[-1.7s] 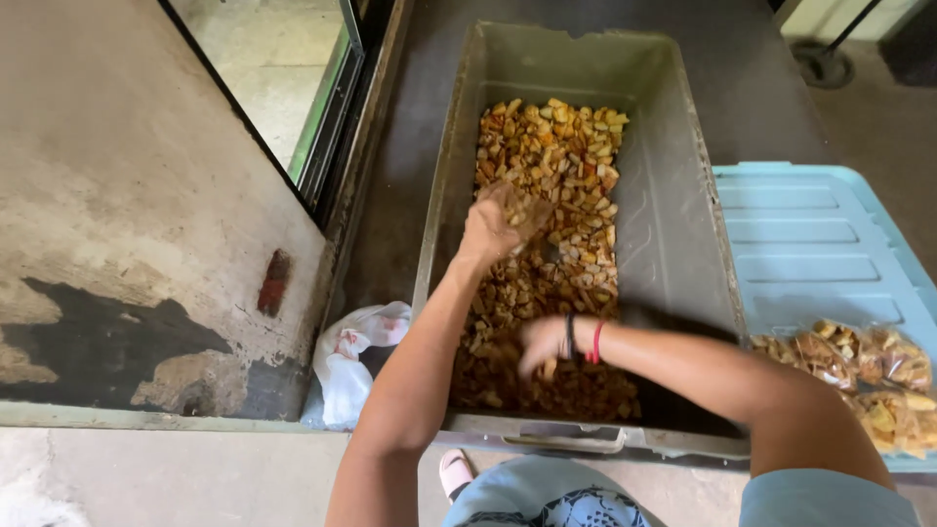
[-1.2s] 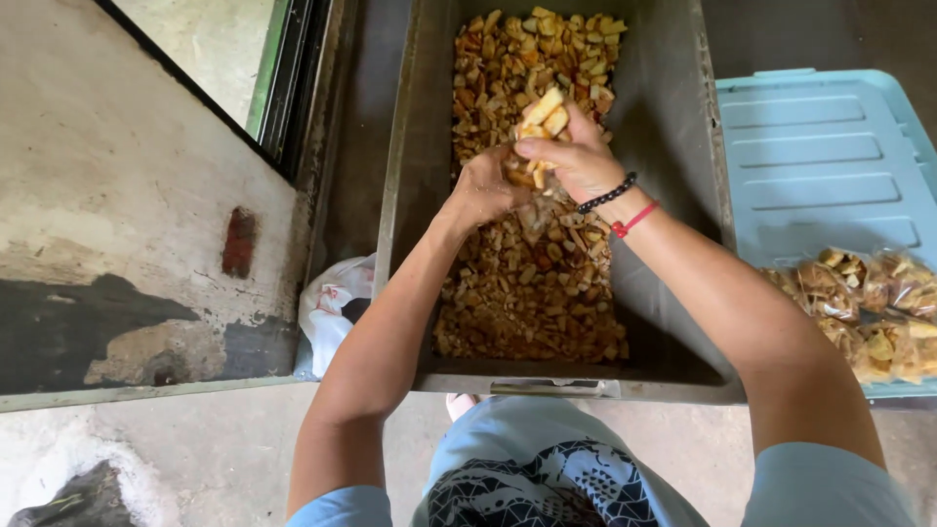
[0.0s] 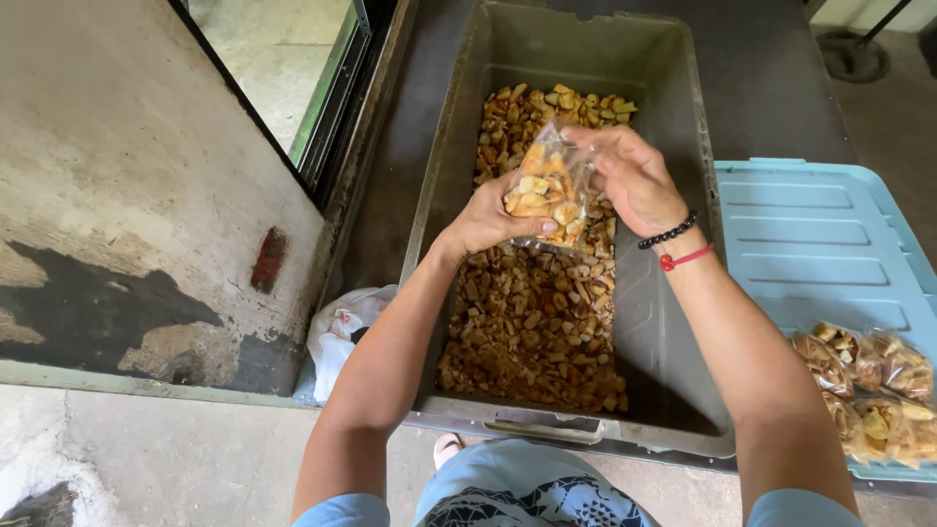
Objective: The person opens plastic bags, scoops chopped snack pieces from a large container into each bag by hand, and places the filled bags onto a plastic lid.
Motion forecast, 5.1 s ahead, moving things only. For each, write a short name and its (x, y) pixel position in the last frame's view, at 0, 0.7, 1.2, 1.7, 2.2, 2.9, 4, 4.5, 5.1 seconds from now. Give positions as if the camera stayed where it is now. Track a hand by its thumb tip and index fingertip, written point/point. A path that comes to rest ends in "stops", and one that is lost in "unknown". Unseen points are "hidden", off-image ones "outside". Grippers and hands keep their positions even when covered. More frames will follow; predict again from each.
small clear plastic snack bag: (550, 190) (650, 174) outside (906, 336) stops
long clear wrapper with red logos: hidden hidden (762, 257) (762, 257) (762, 257) (764, 247) (751, 261) (892, 198) (726, 80)
flat stack of clear plastic bags: hidden hidden hidden hidden hidden (653, 287) (649, 286) (746, 242) (636, 139)
left hand: (551, 233)/(548, 179) (543, 214)/(544, 163) (525, 205)/(527, 176) (525, 212)/(529, 185) (537, 216)/(542, 188) (544, 216)/(551, 188) (554, 223)/(563, 192) (568, 231)/(575, 190) (614, 147)/(619, 126)
right hand: (599, 164)/(588, 154) (753, 141)/(742, 143) outside (688, 299)/(710, 292) (644, 310)/(661, 306) (635, 297)/(618, 300) (637, 289)/(651, 282) (765, 260)/(764, 253) (697, 143)/(711, 99)

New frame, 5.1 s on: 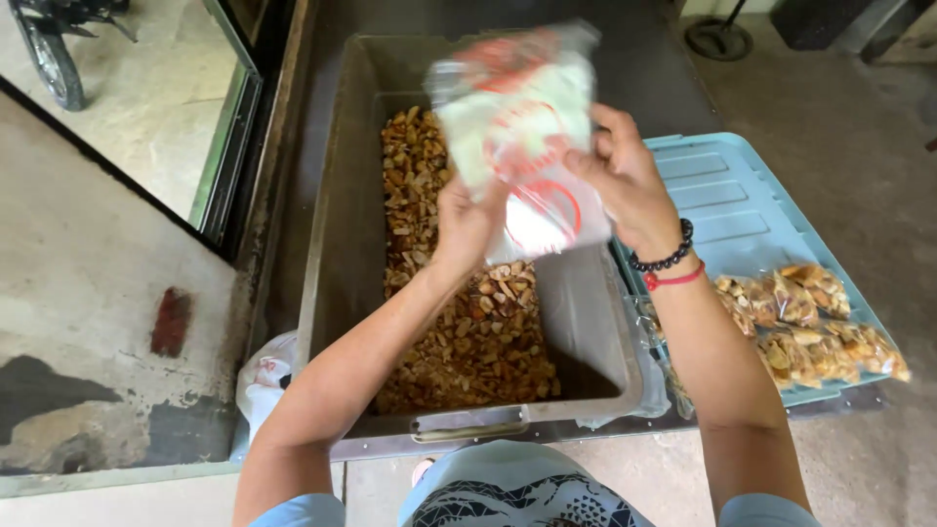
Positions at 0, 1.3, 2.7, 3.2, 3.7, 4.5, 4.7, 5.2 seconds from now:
long clear wrapper with red logos: (518, 135) (459, 87) (655, 116) hidden hidden (579, 176) (593, 169) (545, 159)
flat stack of clear plastic bags: (524, 164) (442, 161) (503, 271) (279, 249) (326, 316) (313, 312) stops
left hand: (507, 173)/(511, 153) (423, 183)/(426, 171) (480, 252)/(467, 233) (268, 279)/(259, 278) (322, 325)/(287, 332) (457, 150)/(454, 147) (470, 144)/(460, 147) (418, 148)/(419, 153)
right hand: (572, 161)/(577, 122) outside (788, 96)/(796, 83) unknown

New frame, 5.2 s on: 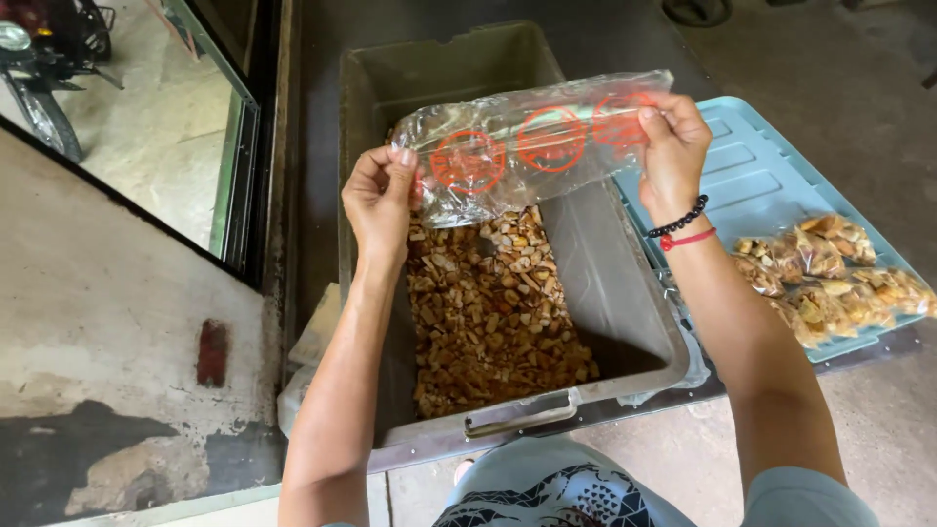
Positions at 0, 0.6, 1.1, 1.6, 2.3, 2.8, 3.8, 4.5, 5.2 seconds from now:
small clear plastic snack bag: hidden hidden hidden hidden hidden (444, 161) (494, 247) (523, 147) (498, 224)
long clear wrapper with red logos: (530, 146) (544, 153) (546, 160) (516, 178) (553, 168) (635, 160) hidden hidden hidden
left hand: (409, 153)/(411, 158) (452, 176)/(454, 153) (479, 193)/(485, 170) (476, 185)/(459, 154) (458, 180)/(464, 166) (403, 172)/(404, 159) (503, 234)/(511, 229) (466, 178)/(476, 172) (496, 209)/(499, 208)
right hand: (648, 109)/(646, 103) (656, 121)/(657, 112) (645, 129)/(632, 122) (613, 147)/(608, 145) (658, 142)/(647, 151) (732, 172)/(730, 167) (522, 237)/(520, 190) (555, 143)/(544, 149) (499, 221)/(505, 212)

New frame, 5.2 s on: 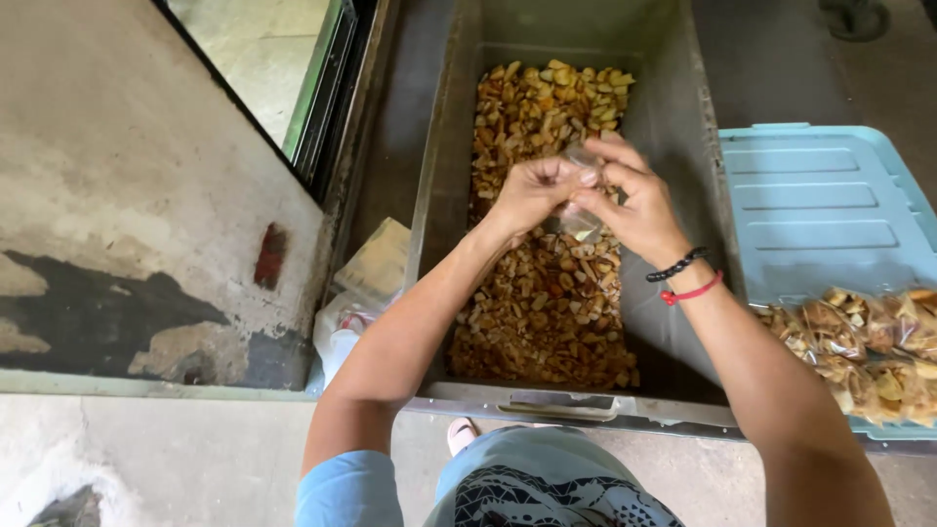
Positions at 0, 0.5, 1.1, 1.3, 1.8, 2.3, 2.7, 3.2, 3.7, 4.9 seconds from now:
small clear plastic snack bag: (580, 193) (514, 103) (511, 120) (519, 129) (508, 146) (523, 198) (533, 199) (509, 177) (517, 177) (530, 216)
handful of chopped snack pieces: hidden hidden hidden (556, 303) (544, 248) (553, 180) (560, 172) hidden hidden hidden
handful of chopped snack pieces: hidden hidden hidden hidden hidden hidden hidden hidden (523, 304) (555, 165)
left hand: (582, 175)/(584, 175) (515, 107)/(516, 99) (499, 144)/(508, 111) (509, 153)/(514, 117) (515, 167)/(507, 151) (529, 195)/(532, 160) (539, 197)/(536, 163) (503, 187)/(495, 174) (510, 188)/(505, 147) (540, 205)/(534, 193)
right hand: (583, 190)/(593, 182) (569, 137)/(579, 123) (556, 255)/(568, 228) (550, 315)/(559, 290) (544, 275)/(531, 254) (543, 180)/(535, 150) (555, 153)/(548, 136) (515, 320)/(507, 286) (505, 311)/(504, 309) (558, 118)/(548, 126)

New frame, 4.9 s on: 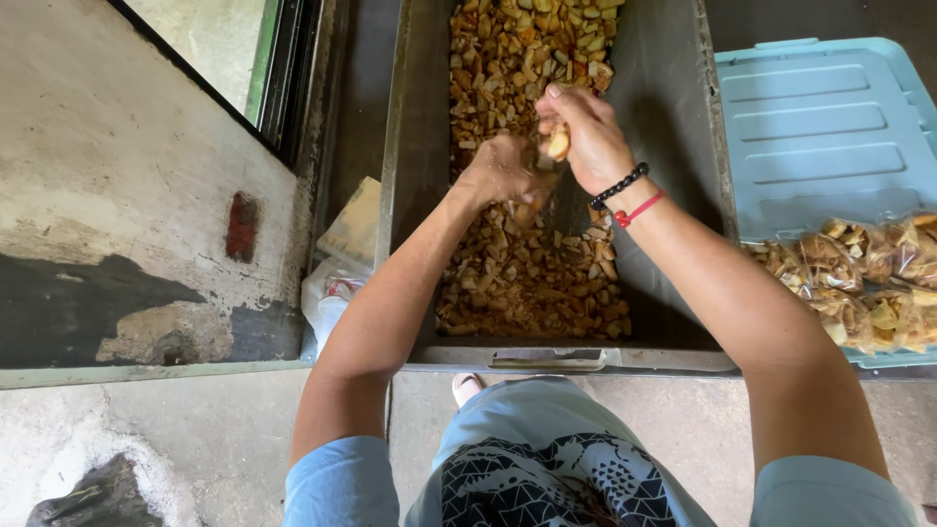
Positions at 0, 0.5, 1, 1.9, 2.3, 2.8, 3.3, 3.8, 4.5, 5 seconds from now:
small clear plastic snack bag: (530, 198) (533, 143) (575, 138) outside outside (837, 198) (775, 202) hidden hidden (793, 223)
left hand: (540, 185)/(533, 173) (525, 122)/(513, 93) (573, 187)/(572, 143) (532, 147)/(535, 111) (515, 142)/(518, 118) (500, 147)/(501, 123) (516, 144)/(517, 119) (455, 121)/(448, 94) (384, 254)/(365, 236) (394, 256)/(388, 255)
right hand: (555, 94)/(545, 103) (558, 130)/(553, 131) (606, 103)/(598, 100) outside outside (872, 191)/(865, 187) (714, 220)/(722, 211) (603, 122)/(607, 113) (570, 167)/(569, 158) (560, 186)/(560, 179)

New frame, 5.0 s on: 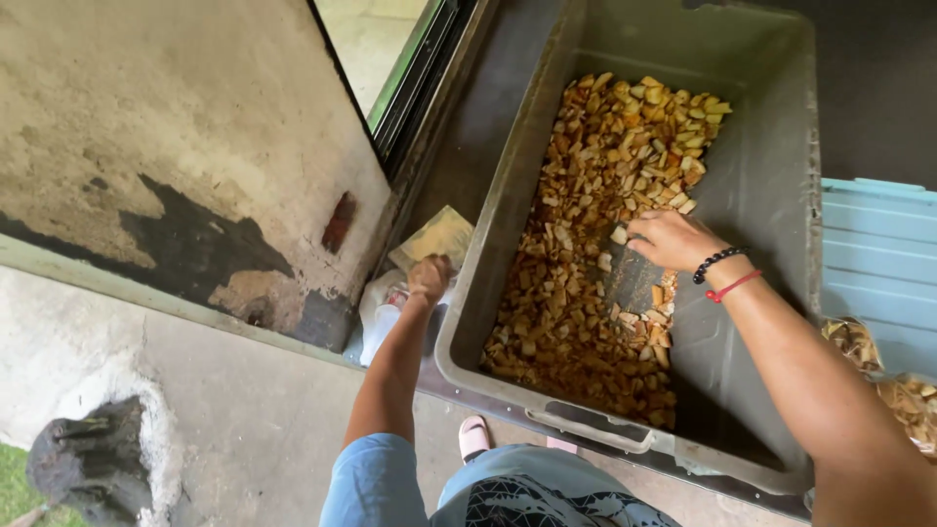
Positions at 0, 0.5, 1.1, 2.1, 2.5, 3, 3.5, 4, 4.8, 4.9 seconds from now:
small clear plastic snack bag: hidden (554, 114) (667, 240) (632, 188) (645, 209) (617, 166) (622, 152) (604, 190) (614, 251) (618, 255)
handful of chopped snack pieces: hidden hidden hidden hidden hidden hidden hidden (618, 294) (649, 216) (647, 219)
left hand: (452, 266)/(446, 263) (544, 149)/(560, 143) (640, 177)/(643, 164) (641, 168)/(637, 178) (611, 178)/(617, 176) (574, 176)/(583, 163) (582, 167)/(590, 149) (593, 198)/(591, 188) (621, 243)/(623, 222) (627, 245)/(626, 222)
right hand: (632, 244)/(633, 237) (639, 200)/(614, 188) (691, 186)/(680, 184) (639, 194)/(662, 185) (682, 172)/(678, 178) (585, 216)/(598, 206) (533, 298)/(533, 286) (604, 302)/(600, 288) (672, 169)/(641, 188) (674, 168)/(645, 185)

